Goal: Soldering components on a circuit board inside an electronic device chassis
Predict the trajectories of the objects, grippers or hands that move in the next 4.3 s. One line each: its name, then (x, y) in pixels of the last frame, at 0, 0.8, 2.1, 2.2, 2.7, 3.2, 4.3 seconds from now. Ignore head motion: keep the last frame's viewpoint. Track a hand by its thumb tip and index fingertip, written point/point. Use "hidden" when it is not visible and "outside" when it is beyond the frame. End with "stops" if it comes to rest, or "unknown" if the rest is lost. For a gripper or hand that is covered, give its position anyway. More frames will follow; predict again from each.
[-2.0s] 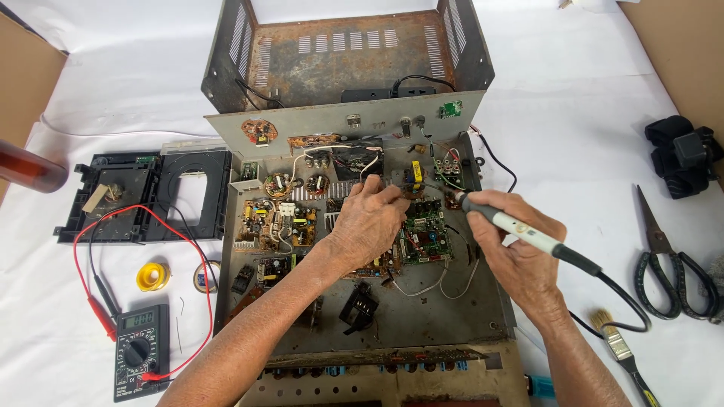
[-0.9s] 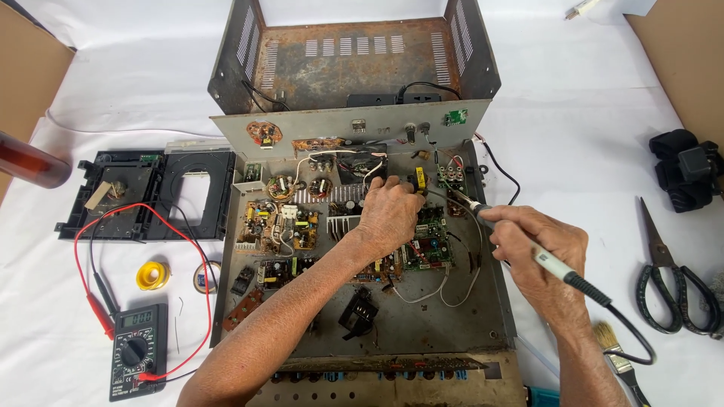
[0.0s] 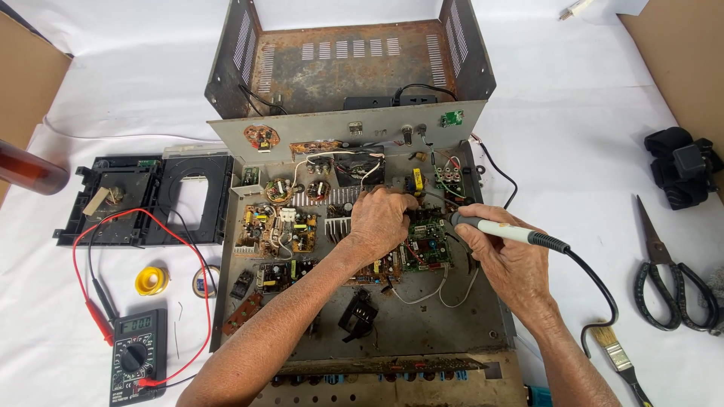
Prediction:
white and gray soldering iron: (484, 225) (476, 222) (479, 222) (477, 223) (467, 226) (475, 226) (475, 223)

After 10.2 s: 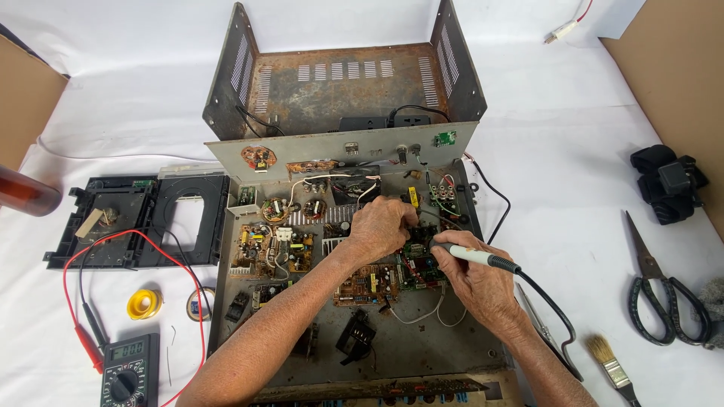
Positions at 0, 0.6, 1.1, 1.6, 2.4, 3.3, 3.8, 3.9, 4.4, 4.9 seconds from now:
white and gray soldering iron: (455, 250) (519, 298) (553, 336) (584, 338) (566, 252) (458, 227) (453, 234) (452, 234) (461, 239) (444, 255)
right hand: (436, 248)/(438, 235) (506, 305)/(510, 277) (523, 333)/(534, 301) (543, 347)/(556, 293) (530, 244)/(532, 229) (440, 219)/(442, 222) (433, 228)/(437, 229) (434, 229)/(439, 229) (438, 233)/(444, 233) (418, 247)/(426, 241)

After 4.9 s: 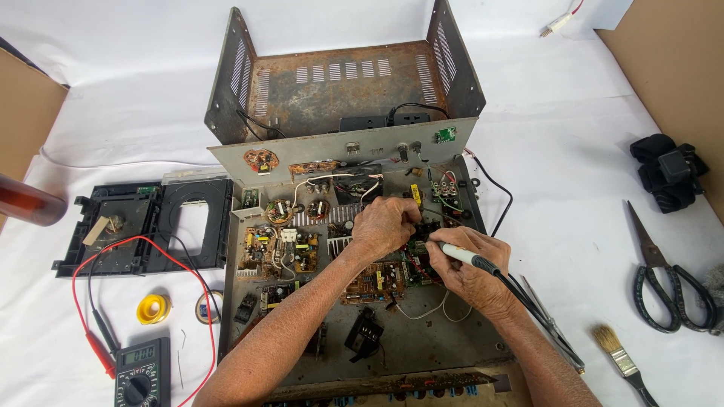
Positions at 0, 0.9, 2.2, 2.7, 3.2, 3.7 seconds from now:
white and gray soldering iron: (448, 250) (454, 253) (460, 252) stops
right hand: (422, 243)/(430, 237) (430, 246)/(434, 240) (434, 234)/(449, 239) (428, 249)/(439, 239) (432, 247)/(445, 251) (431, 247)/(442, 243)

